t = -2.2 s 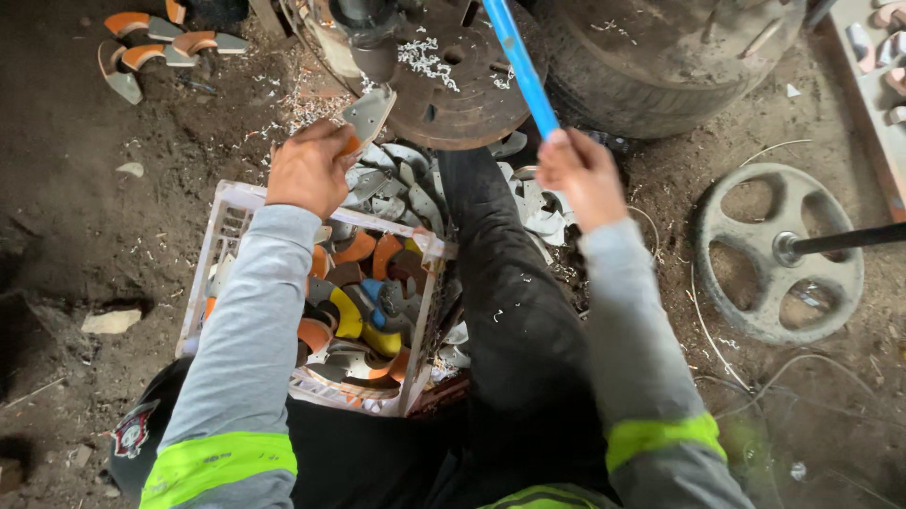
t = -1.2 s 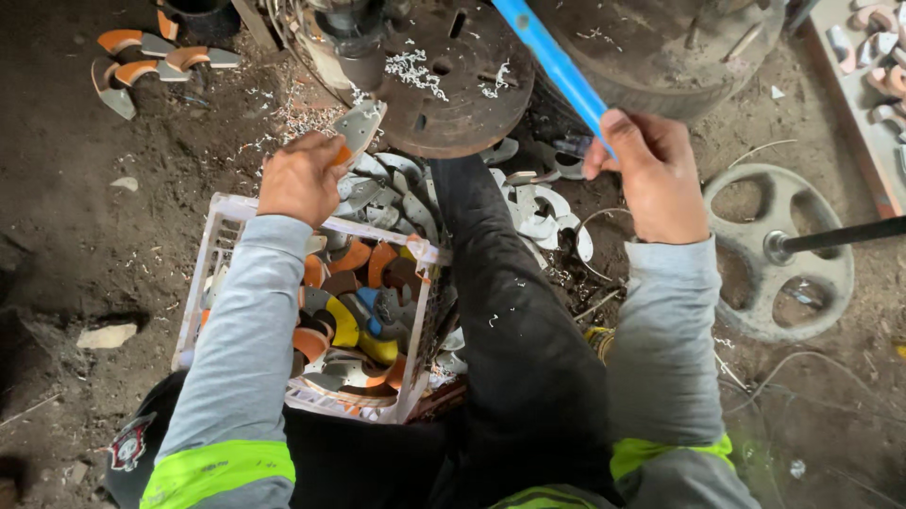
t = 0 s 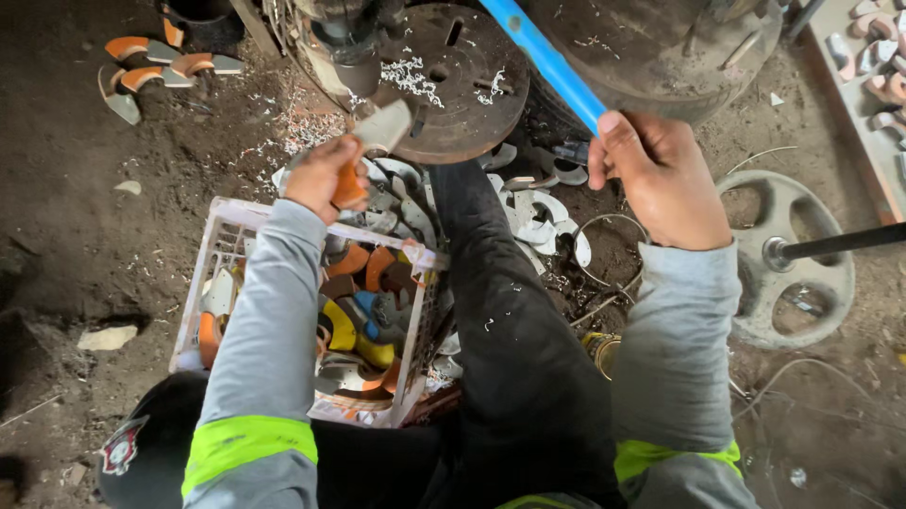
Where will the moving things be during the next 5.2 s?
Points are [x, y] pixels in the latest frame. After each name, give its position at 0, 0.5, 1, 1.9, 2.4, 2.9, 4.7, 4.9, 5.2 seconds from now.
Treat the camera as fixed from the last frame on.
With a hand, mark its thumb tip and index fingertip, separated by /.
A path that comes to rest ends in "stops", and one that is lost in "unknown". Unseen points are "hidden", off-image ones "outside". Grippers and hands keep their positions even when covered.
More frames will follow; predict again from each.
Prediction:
blue drill press lever: [545, 59] [518, 69] [492, 67] [500, 72] [525, 68] [503, 76] [557, 80] [559, 83] [552, 80]
curved orange and grey piece: [365, 144] [358, 138] [358, 136] [351, 124] [338, 150] [335, 148] hidden hidden hidden
curved orange and grey piece: [304, 344] [304, 344] [304, 344] [304, 344] [304, 344] [304, 344] [304, 344] [304, 344] [320, 293]
left hand: [357, 143]/[367, 148] [348, 128]/[356, 137] [347, 129]/[355, 138] [339, 121]/[347, 126] [327, 142]/[335, 151] [320, 149]/[327, 154] unknown
right hand: [606, 115]/[593, 160] [575, 139]/[564, 171] [539, 148]/[537, 171] [547, 141]/[540, 158] [585, 127]/[569, 155] [545, 141]/[536, 161] [605, 115]/[584, 143] [606, 115]/[585, 139] [602, 119]/[582, 151]

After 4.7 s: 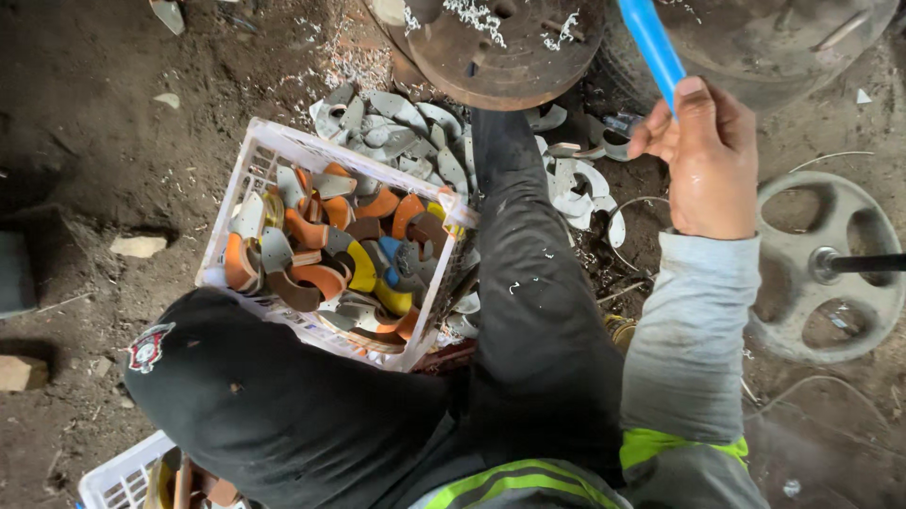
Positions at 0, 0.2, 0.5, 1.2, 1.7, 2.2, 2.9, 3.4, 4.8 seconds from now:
blue drill press lever: [648, 35] [650, 39] [644, 34] [639, 19] [607, 29] [581, 31] [559, 22] [626, 25] [634, 26]
curved orange and grey piece: [320, 280] [320, 280] [346, 231] [417, 96] [426, 72] [428, 72] [418, 70] [412, 67] [404, 65]
right hand: [694, 82]/[661, 113] [696, 82]/[663, 109] [691, 87]/[658, 120] [696, 87]/[660, 126] [649, 104]/[619, 133] [604, 113]/[599, 118] [585, 101]/[572, 120] [672, 90]/[643, 114] [685, 95]/[664, 103]

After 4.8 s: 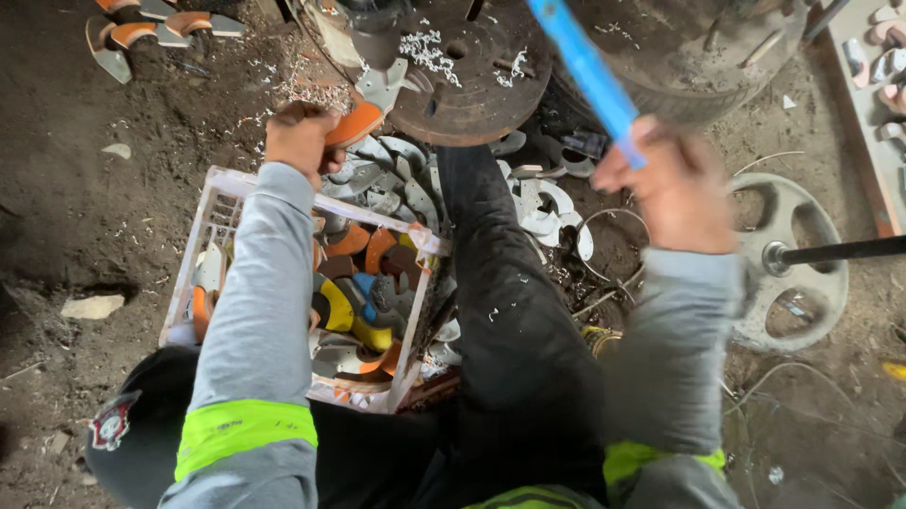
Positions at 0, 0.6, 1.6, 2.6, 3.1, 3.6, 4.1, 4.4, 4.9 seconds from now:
blue drill press lever: [587, 68] [585, 70] [540, 75] [575, 76] [578, 70] [591, 64] [583, 71] stops
curved orange and grey piece: [368, 109] [361, 131] [358, 130] [355, 133] [348, 135] [375, 154] [411, 180] [415, 174] [393, 129]
left hand: [331, 114]/[329, 114] [324, 135]/[322, 136] [322, 132]/[317, 132] [321, 134]/[318, 135] [316, 138]/[316, 137] [359, 197]/[360, 170] [380, 190]/[380, 163] [384, 186]/[384, 157] [386, 127]/[389, 137]
right hand: [640, 130]/[621, 137] [632, 124]/[606, 147] [564, 136]/[554, 158] [616, 133]/[598, 166] [634, 131]/[610, 146] [646, 123]/[619, 158] [637, 133]/[612, 168] stops

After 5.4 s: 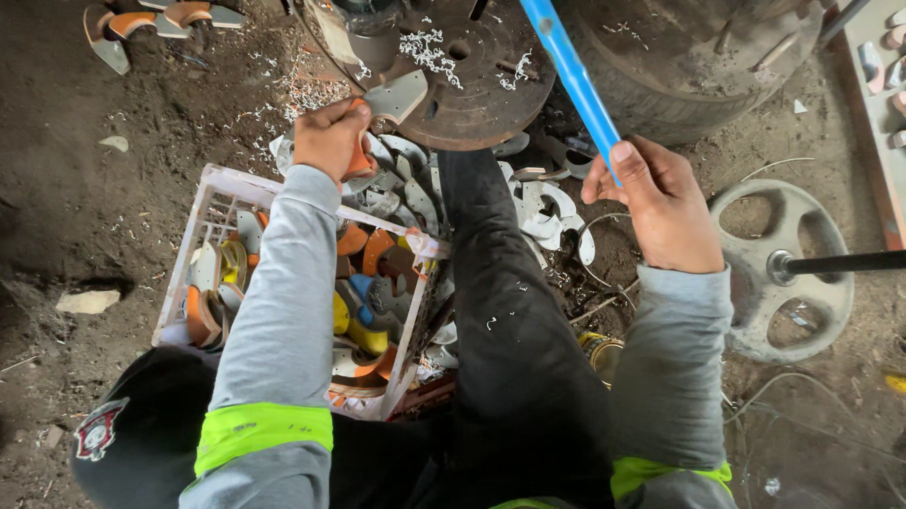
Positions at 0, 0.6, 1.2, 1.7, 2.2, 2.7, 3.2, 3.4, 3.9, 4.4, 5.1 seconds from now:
blue drill press lever: [573, 75] [573, 82] [557, 77] [544, 71] [557, 76] [531, 68] [564, 71] [566, 72] [532, 71] [605, 73] [560, 80]
curved orange and grey piece: [375, 116] [375, 114] [374, 112] [374, 114] [372, 100] [369, 100] [347, 125] [349, 124] [349, 121] [344, 187] [370, 239]
left hand: [364, 109]/[368, 104] [362, 107]/[362, 98] [363, 107]/[362, 97] [361, 107]/[360, 98] [356, 93]/[356, 88] [354, 93]/[359, 90] [334, 122]/[336, 116] [334, 120]/[338, 113] [334, 115]/[340, 113] [362, 179]/[348, 152] [373, 198]/[362, 211]
right hand: [620, 144]/[593, 172] [619, 148]/[592, 175] [599, 156]/[579, 176] [586, 148]/[570, 165] [600, 150]/[582, 177] [569, 144]/[556, 167] [610, 141]/[591, 173] [608, 143]/[589, 173] [560, 141]/[552, 161] [659, 128]/[627, 163] [615, 151]/[592, 181]

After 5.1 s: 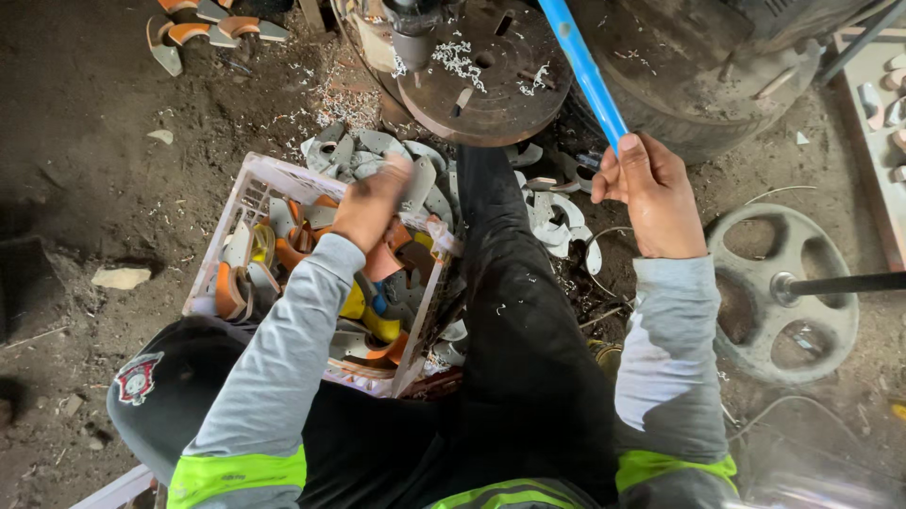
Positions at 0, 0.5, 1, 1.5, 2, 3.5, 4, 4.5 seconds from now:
blue drill press lever: [585, 71] [591, 71] [606, 89] [617, 88] [607, 69] [606, 64] [549, 63] [602, 53]
left hand: [404, 178]/[390, 194] [407, 204]/[392, 183] [163, 331]/[144, 307] [290, 301]/[283, 294] [410, 365]/[410, 362] [379, 109]/[383, 113] [380, 108]/[381, 108] [388, 110]/[382, 110]
right hand: [631, 136]/[609, 166] [637, 134]/[612, 162] [644, 128]/[617, 156] [654, 120]/[627, 145] [650, 125]/[622, 156] [655, 123]/[625, 153] [572, 140]/[559, 157] [651, 137]/[630, 167]

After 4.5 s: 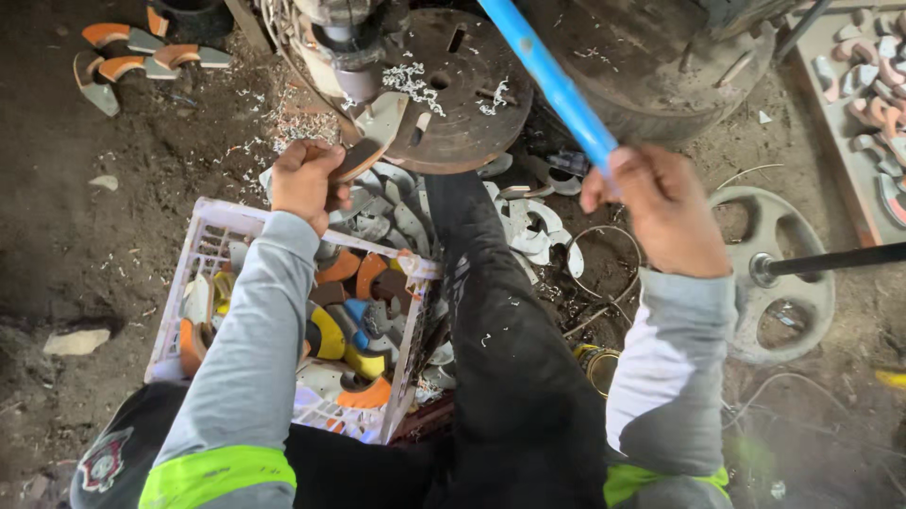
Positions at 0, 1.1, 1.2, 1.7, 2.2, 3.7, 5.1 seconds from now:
blue drill press lever: [552, 79] [541, 98] [532, 99] [553, 101] [509, 96] [577, 99] [513, 98]
curved brown and grey piece: [371, 139] [358, 134] [358, 136] [357, 137] [352, 135] [343, 153] [338, 154]
left hand: [337, 149]/[331, 149] [323, 144]/[317, 146] [324, 144]/[317, 146] [325, 146]/[318, 148] [323, 144]/[315, 147] [307, 160]/[301, 160] [301, 160]/[294, 161]
right hand: [614, 165]/[596, 192] [585, 167]/[570, 193] [574, 170]/[562, 193] [595, 164]/[581, 184] [548, 162]/[537, 179] [626, 151]/[603, 181] [537, 160]/[532, 180]

